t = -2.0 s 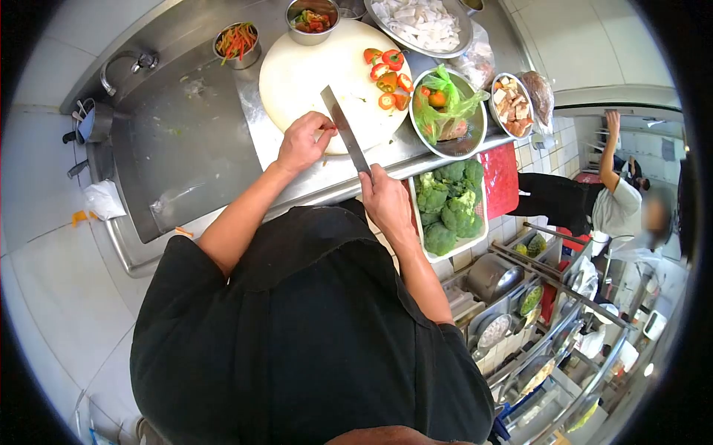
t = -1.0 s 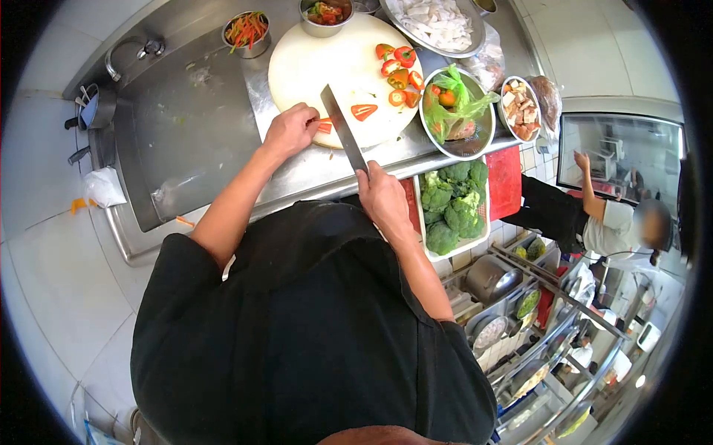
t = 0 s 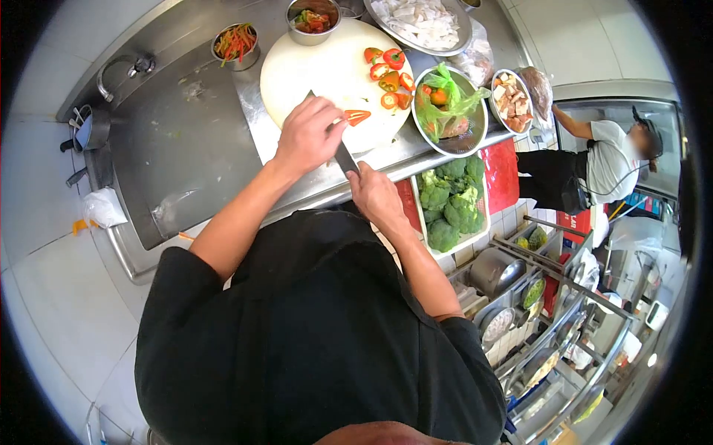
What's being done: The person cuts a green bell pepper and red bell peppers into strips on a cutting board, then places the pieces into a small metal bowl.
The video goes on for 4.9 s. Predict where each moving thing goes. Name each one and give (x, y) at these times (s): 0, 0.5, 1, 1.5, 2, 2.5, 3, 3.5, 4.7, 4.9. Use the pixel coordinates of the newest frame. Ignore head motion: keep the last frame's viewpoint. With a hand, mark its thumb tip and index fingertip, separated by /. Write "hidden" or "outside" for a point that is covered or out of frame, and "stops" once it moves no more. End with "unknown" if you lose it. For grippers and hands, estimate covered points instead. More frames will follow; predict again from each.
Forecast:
cleaver with wooden handle: (343, 155) (333, 164) (354, 138) (340, 141) (326, 146) (369, 165) (356, 134) (380, 148) (370, 149) (354, 133)
green bell pepper piece: (389, 81) (389, 81) (389, 81) (389, 81) (389, 81) (389, 81) (389, 81) (389, 81) (331, 126) (332, 127)
red-green bell pepper chunk: (373, 56) (373, 56) (373, 56) (373, 56) (373, 56) (373, 56) (373, 56) (379, 57) (354, 52) (354, 52)
red pepper slice with white core: (380, 71) (380, 71) (380, 71) (380, 71) (380, 71) (380, 71) (380, 71) (380, 70) (345, 64) (345, 64)
left hand: (344, 123)/(342, 120) (355, 91)/(357, 91) (315, 134)/(310, 136) (309, 128)/(308, 130) (303, 132)/(301, 132) (366, 129)/(362, 111) (347, 66)/(350, 63) (379, 69)/(373, 60) (329, 136)/(329, 115) (328, 132)/(323, 117)
right hand: (350, 174)/(359, 177) (345, 179)/(354, 179) (365, 172)/(373, 176) (352, 170)/(360, 174) (342, 180)/(351, 182) (371, 182)/(371, 192) (358, 148)/(360, 157) (385, 180)/(384, 185) (377, 184)/(382, 184) (368, 173)/(375, 178)

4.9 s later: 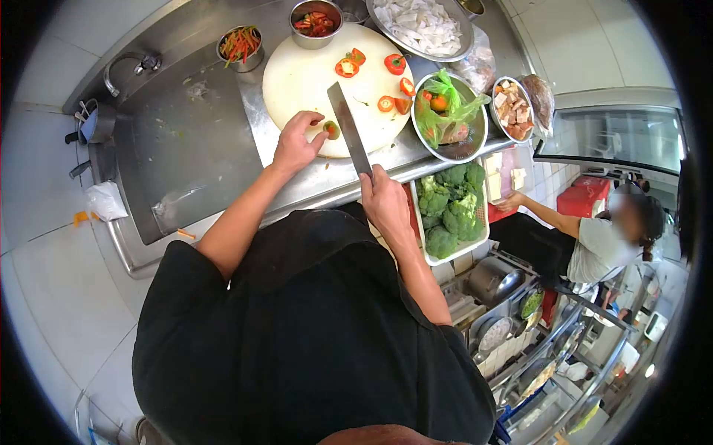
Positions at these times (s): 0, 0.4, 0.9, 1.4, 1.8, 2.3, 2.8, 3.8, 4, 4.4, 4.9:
cleaver with wooden handle: (352, 136) (344, 138) (354, 153) (330, 143) (331, 142) (329, 154) (387, 149) (348, 146) (332, 140) (339, 153) (328, 151)
green bell pepper piece: (331, 130) (329, 132) (313, 131) (312, 132) (311, 136) (318, 128) (352, 110) (311, 127) (313, 130) stops
left hand: (327, 134)/(322, 119) (330, 131)/(326, 125) (303, 132)/(305, 125) (303, 140)/(306, 133) (301, 143)/(304, 137) (312, 145)/(308, 139) (348, 116)/(351, 104) (304, 124)/(301, 118) (305, 125)/(303, 119) (300, 129)/(297, 122) (305, 134)/(303, 130)
right hand: (364, 176)/(371, 181) (359, 174)/(367, 178) (363, 183)/(368, 187) (349, 175)/(360, 178) (349, 172)/(360, 176) (345, 188)/(355, 191) (387, 179)/(388, 188) (359, 179)/(368, 181) (348, 176)/(358, 179) (354, 186)/(364, 190) (339, 185)/(349, 189)

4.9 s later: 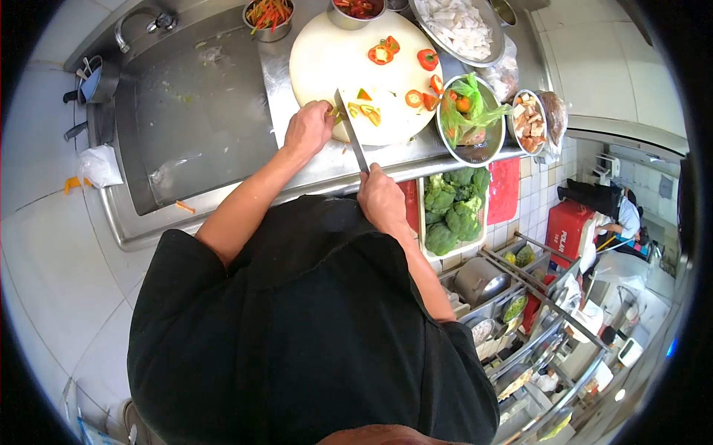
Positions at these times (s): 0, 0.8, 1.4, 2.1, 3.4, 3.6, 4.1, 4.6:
cleaver with wooden handle: (353, 137) (362, 135) (380, 155) (473, 140) (365, 114) (368, 130) (376, 126) (354, 128)
green bell pepper piece: (338, 116) (330, 114) (379, 104) hidden hidden hidden hidden hidden
red bell pepper chunk: (430, 101) (430, 101) (430, 101) (430, 101) (344, 106) (344, 104) (334, 114) (337, 115)
left hand: (331, 116)/(328, 111) (324, 118)/(326, 109) (387, 110)/(381, 99) (431, 92)/(430, 79) (346, 108)/(344, 99) (349, 106)/(345, 97) (332, 127)/(331, 117) (337, 126)/(337, 120)
right hand: (361, 173)/(370, 178) (372, 166)/(377, 177) (379, 169)/(382, 179) (467, 168)/(461, 173) (379, 152)/(386, 157) (383, 162)/(389, 164) (387, 158)/(393, 163) (371, 163)/(379, 165)

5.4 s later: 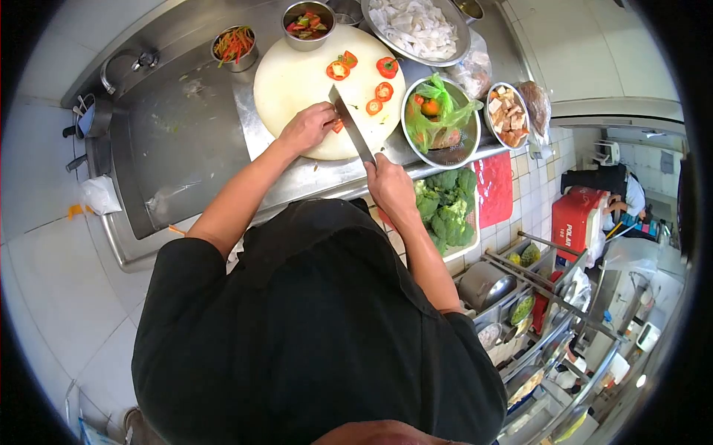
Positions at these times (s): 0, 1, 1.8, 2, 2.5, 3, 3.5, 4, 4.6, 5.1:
cleaver with wooden handle: (354, 131) (357, 149) (343, 97) (369, 100) (372, 155) (338, 137) (334, 152) (341, 152) (319, 144) (326, 150)
red-green bell pepper chunk: (348, 59) (348, 59) (348, 59) (350, 56) (356, 50) (312, 131) (312, 134) (300, 127) (304, 132) (305, 137)
left hand: (335, 124)/(334, 120) (323, 135)/(321, 124) (333, 34)/(333, 29) (338, 19)/(338, 9) (359, 58)/(359, 47) (307, 141)/(302, 122) (317, 136)/(312, 130) (289, 128)/(294, 120) (299, 142)/(300, 136) (301, 146)/(301, 140)
right hand: (369, 164)/(377, 169) (367, 176)/(372, 181) (346, 123)/(349, 132) (372, 130)/(373, 136) (378, 183)/(381, 190) (353, 173)/(361, 177) (349, 185)/(358, 185) (355, 184)/(363, 184) (338, 176)/(347, 175) (344, 183)/(354, 184)

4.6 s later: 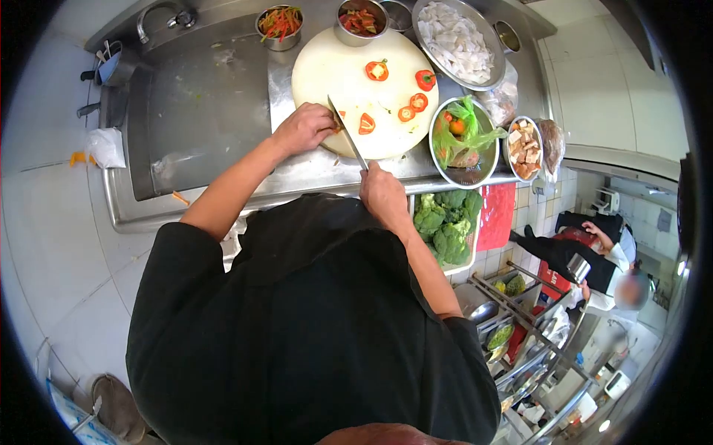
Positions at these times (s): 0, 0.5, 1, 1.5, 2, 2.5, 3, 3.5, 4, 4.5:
cleaver with wooden handle: (350, 139) (356, 147) (361, 150) (390, 152) (388, 154) (395, 155) (389, 156) (381, 162) (398, 174) (383, 116)
red-green bell pepper chunk: (336, 125) (338, 130) (368, 123) (370, 132) (369, 132) (370, 134) (371, 134) (378, 132) (376, 129) (383, 64)
left hand: (330, 133)/(332, 127) (332, 138)/(333, 132) (344, 139)/(342, 130) (362, 135)/(365, 130) (359, 139)/(357, 135) (358, 138)/(361, 136) (357, 138)/(361, 137) (363, 140)/(361, 139) (374, 144)/(368, 116) (381, 69)/(383, 59)
right hand: (363, 174)/(371, 176) (368, 182)/(378, 185) (374, 178)/(381, 181) (401, 187)/(409, 192) (396, 187)/(403, 191) (409, 188)/(416, 193) (400, 189)/(407, 192) (387, 194)/(394, 200) (399, 195)/(398, 204) (380, 140)/(382, 150)

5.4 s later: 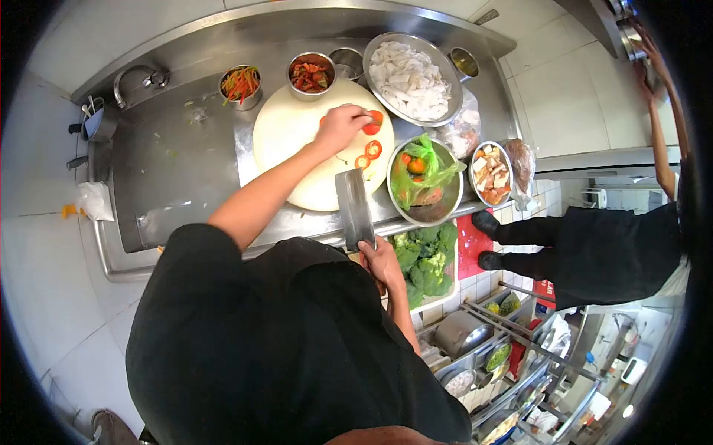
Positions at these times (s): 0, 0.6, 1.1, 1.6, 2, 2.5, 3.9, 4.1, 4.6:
cleaver with wooden handle: (355, 216) (318, 197) (314, 198) (332, 179) (332, 177) (335, 173) stops
red bell pepper top with stem: (373, 121) (295, 183) (295, 184) (288, 175) (296, 177) (279, 175) (176, 222) (125, 245) (214, 186)
left hand: (366, 120)/(368, 115) (291, 185)/(290, 181) (289, 186)/(288, 182) (290, 184)/(285, 168) (290, 185)/(287, 167) (285, 189)/(279, 165) (168, 231)/(171, 215) (122, 255)/(120, 239) (213, 195)/(211, 187)
right hand: (360, 242)/(361, 246) (330, 228)/(340, 231) (323, 228)/(332, 231) (341, 213)/(351, 209) (344, 214)/(353, 194) (346, 210)/(352, 193) (230, 206)/(229, 200) (169, 264)/(169, 243) (247, 227)/(258, 225)

